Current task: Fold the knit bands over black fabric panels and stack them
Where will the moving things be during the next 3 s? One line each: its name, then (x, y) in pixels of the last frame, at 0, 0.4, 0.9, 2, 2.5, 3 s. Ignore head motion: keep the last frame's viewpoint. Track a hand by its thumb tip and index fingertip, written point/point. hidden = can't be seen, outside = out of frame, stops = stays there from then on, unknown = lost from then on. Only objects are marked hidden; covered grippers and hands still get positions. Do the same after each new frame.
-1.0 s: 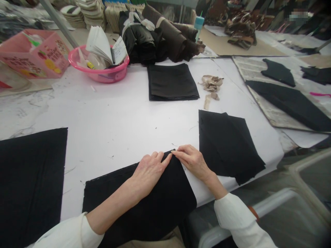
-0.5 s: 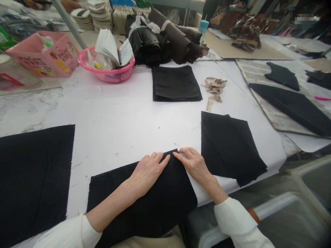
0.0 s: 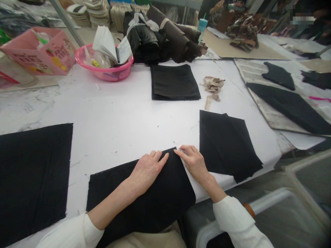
black fabric panel with knit band: (144, 200) (143, 200) (142, 202) (139, 207) (136, 208) (136, 209)
left hand: (157, 163)/(167, 155) (157, 164)/(167, 155) (156, 164)/(166, 155) (141, 174)/(148, 163) (131, 173)/(134, 168) (130, 174)/(132, 175)
right hand: (183, 155)/(174, 152) (182, 154)/(174, 150) (185, 153)/(177, 151) (167, 162)/(164, 162) (164, 163)/(166, 165) (168, 163)/(168, 164)

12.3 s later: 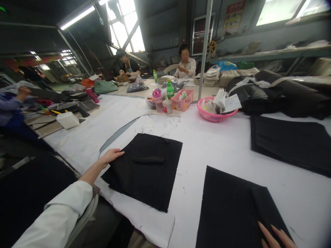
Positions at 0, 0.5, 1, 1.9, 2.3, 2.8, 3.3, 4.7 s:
left hand: (127, 153)/(123, 156) (127, 153)/(121, 157) (124, 158)/(118, 158) (124, 158)/(119, 157) (125, 158)/(119, 158) (117, 164)/(115, 161) (115, 165)/(114, 160) (144, 148)/(143, 144)

